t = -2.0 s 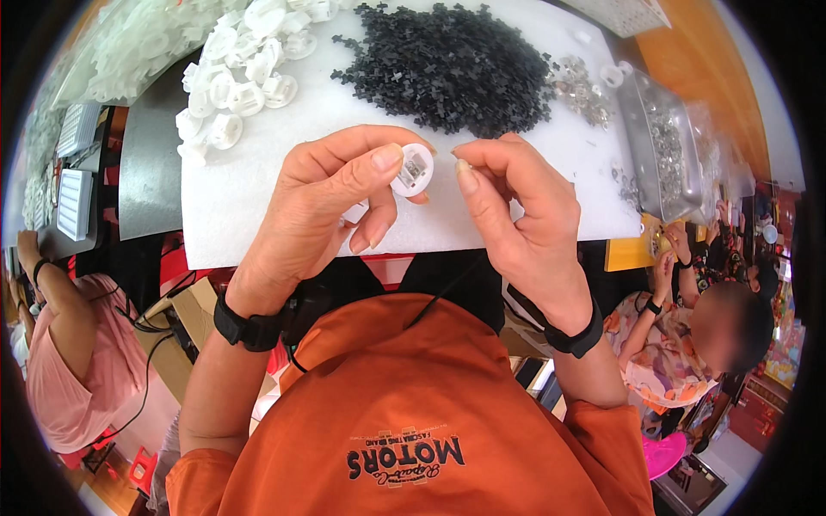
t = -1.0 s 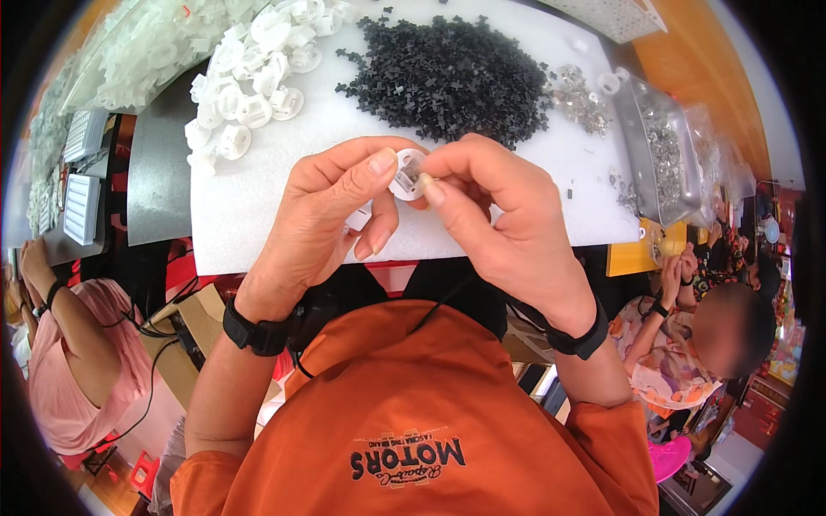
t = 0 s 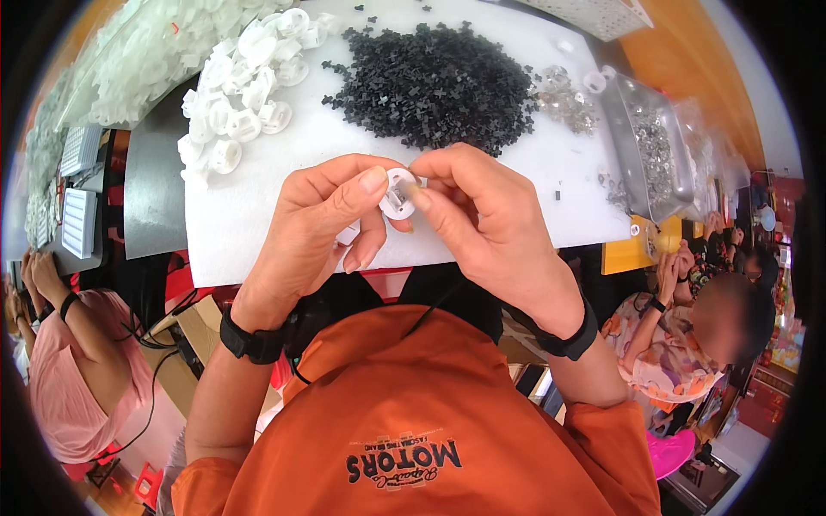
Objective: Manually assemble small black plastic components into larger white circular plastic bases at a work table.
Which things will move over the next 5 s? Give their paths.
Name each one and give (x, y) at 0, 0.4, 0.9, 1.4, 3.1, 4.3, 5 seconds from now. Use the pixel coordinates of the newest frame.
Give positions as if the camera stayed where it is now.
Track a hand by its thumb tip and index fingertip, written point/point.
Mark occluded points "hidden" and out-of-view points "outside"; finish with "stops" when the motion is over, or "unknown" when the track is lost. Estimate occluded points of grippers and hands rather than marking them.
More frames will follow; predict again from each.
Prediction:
small black cross-shaped piece: hidden hidden hidden hidden hidden (472, 181) (460, 194)
right hand: (424, 195)/(424, 181) (418, 196)/(405, 177) (408, 193)/(400, 176) (416, 187)/(420, 175) (511, 176)/(501, 159) (482, 189)/(490, 184) (472, 185)/(465, 198)

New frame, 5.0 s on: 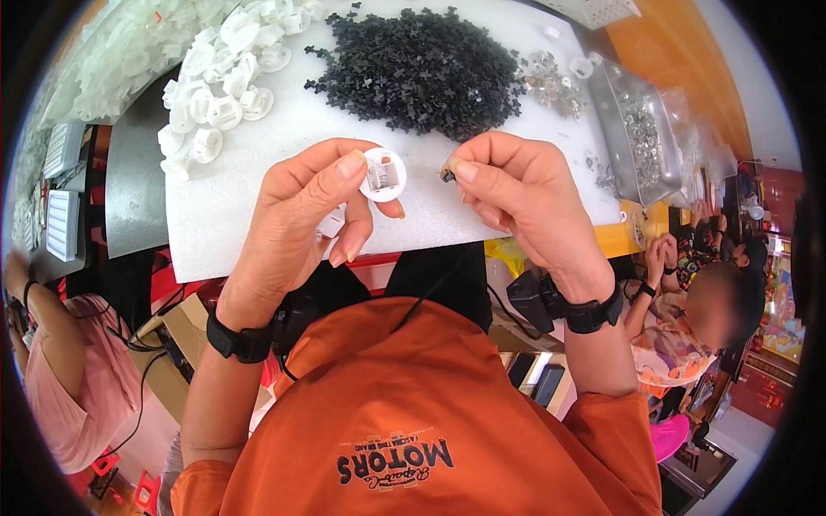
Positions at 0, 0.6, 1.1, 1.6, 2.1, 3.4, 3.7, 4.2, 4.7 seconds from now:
white circular plastic base: (382, 174) (375, 175) (365, 172) (361, 167) (358, 170) (359, 180) (362, 177) (385, 171) (388, 167)
white circular plastic base: (330, 222) (326, 221) (316, 216) (320, 208) (318, 205) (325, 211) (330, 209) (344, 213) hidden
small black cross-shaped piece: (448, 175) hidden hidden (361, 165) (347, 164) hidden hidden (376, 172) (380, 169)
left hand: (350, 149)/(391, 162) (341, 147)/(387, 163) (333, 145)/(378, 155) (327, 125)/(371, 171) (325, 118)/(365, 177) (331, 120)/(371, 168) (337, 122)/(377, 169) (360, 138)/(396, 152) (368, 182)/(402, 161)
right hand: (460, 166)/(453, 180) (448, 184)/(448, 184) (450, 186)/(455, 186) (383, 159)/(386, 158) (370, 157)/(372, 149) (346, 164)/(363, 154) (350, 166)/(363, 160) (394, 167)/(421, 181) (400, 161)/(420, 182)

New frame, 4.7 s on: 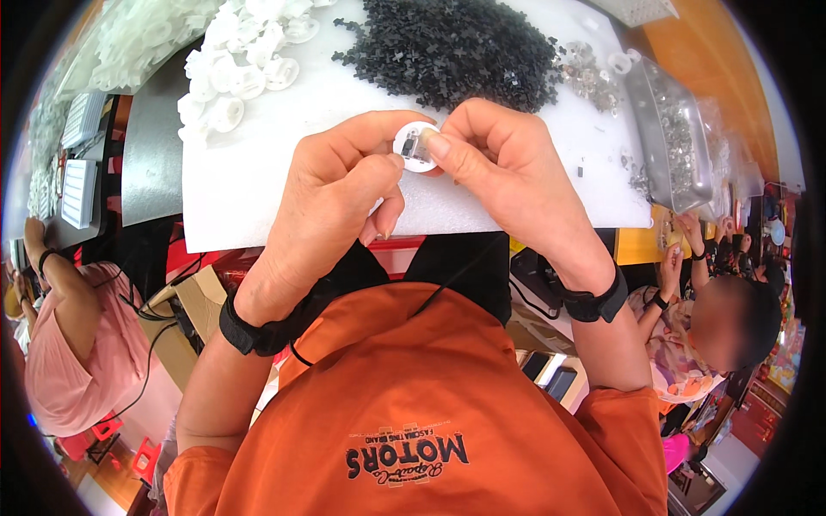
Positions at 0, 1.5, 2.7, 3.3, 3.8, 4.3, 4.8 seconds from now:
left hand: (395, 159)/(432, 140) (402, 145)/(431, 124) (406, 141)/(428, 132) (394, 154)/(428, 133) stops

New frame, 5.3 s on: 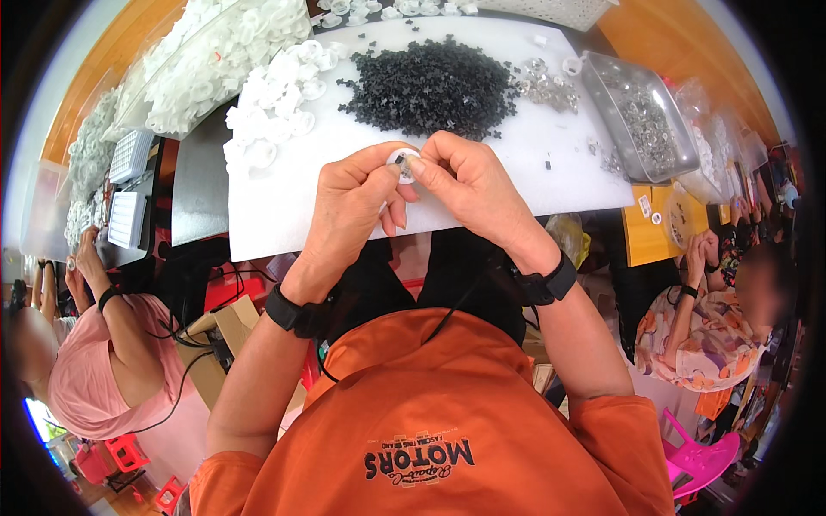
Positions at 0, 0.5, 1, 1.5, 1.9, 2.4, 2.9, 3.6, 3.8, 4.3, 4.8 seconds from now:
white circular plastic base: (403, 165) (404, 169) (408, 168) (492, 28) hidden hidden hidden hidden hidden hidden hidden
white circular plastic base: hidden hidden hidden hidden hidden (364, 186) (376, 166) (387, 156) (386, 155) (378, 159) (373, 157)
left hand: (394, 168)/(417, 157) (398, 161)/(415, 156) (400, 166)/(413, 155) (388, 157)/(407, 155) (390, 156)/(411, 155) (341, 125)/(399, 136) (350, 126)/(401, 131) (361, 140)/(403, 135) (371, 148)/(399, 134) (373, 148)/(394, 138) (375, 151)/(392, 138)
right hand: (415, 164)/(433, 177) (414, 168)/(431, 180) (418, 168)/(432, 179) (500, 23)/(514, 49) (494, 3)/(495, 15) (372, 200)/(384, 183) (390, 161)/(398, 168) (400, 143)/(412, 156) (410, 133)/(416, 146) unknown

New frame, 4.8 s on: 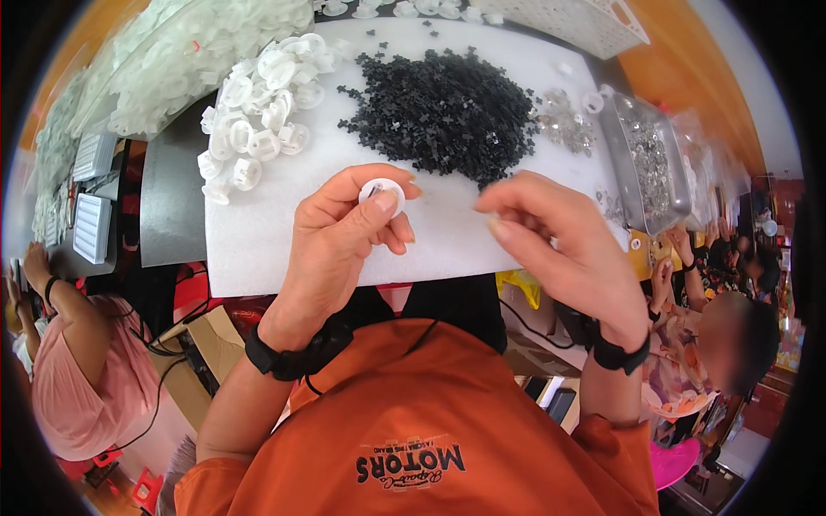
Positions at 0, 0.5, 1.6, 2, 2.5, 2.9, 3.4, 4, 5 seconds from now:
white circular plastic base: (382, 199) (370, 196) (375, 182) (381, 178) (376, 180) (375, 185) (383, 189) stops
small black cross-shaped piece: hidden hidden (444, 198) (444, 198) (442, 202) (438, 199) (431, 196) (404, 184) (438, 199)
left hand: (387, 194)/(405, 175) (351, 181)/(385, 161) (342, 166)/(387, 157) (358, 163)/(393, 153) (348, 162)/(389, 158) (345, 163)/(393, 163) (352, 163)/(401, 177) (354, 162)/(395, 207) (356, 173)/(393, 177)
right hand: (502, 223)/(500, 216) (464, 195)/(446, 172) (469, 201)/(462, 190) (464, 203)/(462, 194) (466, 209)/(461, 201) (448, 214)/(450, 208) (441, 188)/(438, 196) (415, 179)/(412, 185) (522, 171)/(516, 164)

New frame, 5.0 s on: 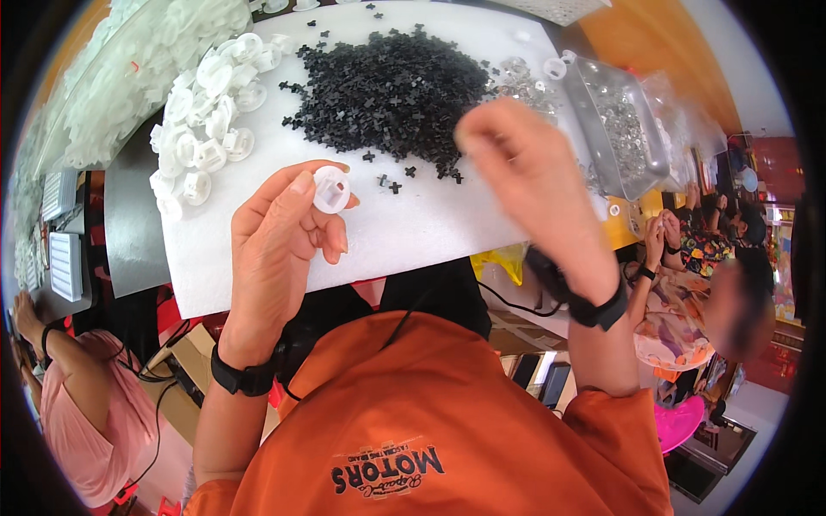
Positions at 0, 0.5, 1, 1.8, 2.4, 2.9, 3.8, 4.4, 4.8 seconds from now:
small metal contact clip: hidden hidden (521, 118) (523, 132) (407, 211) (338, 201) (333, 192) stops
right hand: (480, 145)/(474, 139) (555, 127)/(540, 109) (546, 127)/(538, 110) (537, 128)/(541, 127) (428, 198)/(431, 198) (350, 191)/(353, 206) (363, 216)/(346, 195) (363, 217)/(354, 207) (344, 204)/(352, 205)

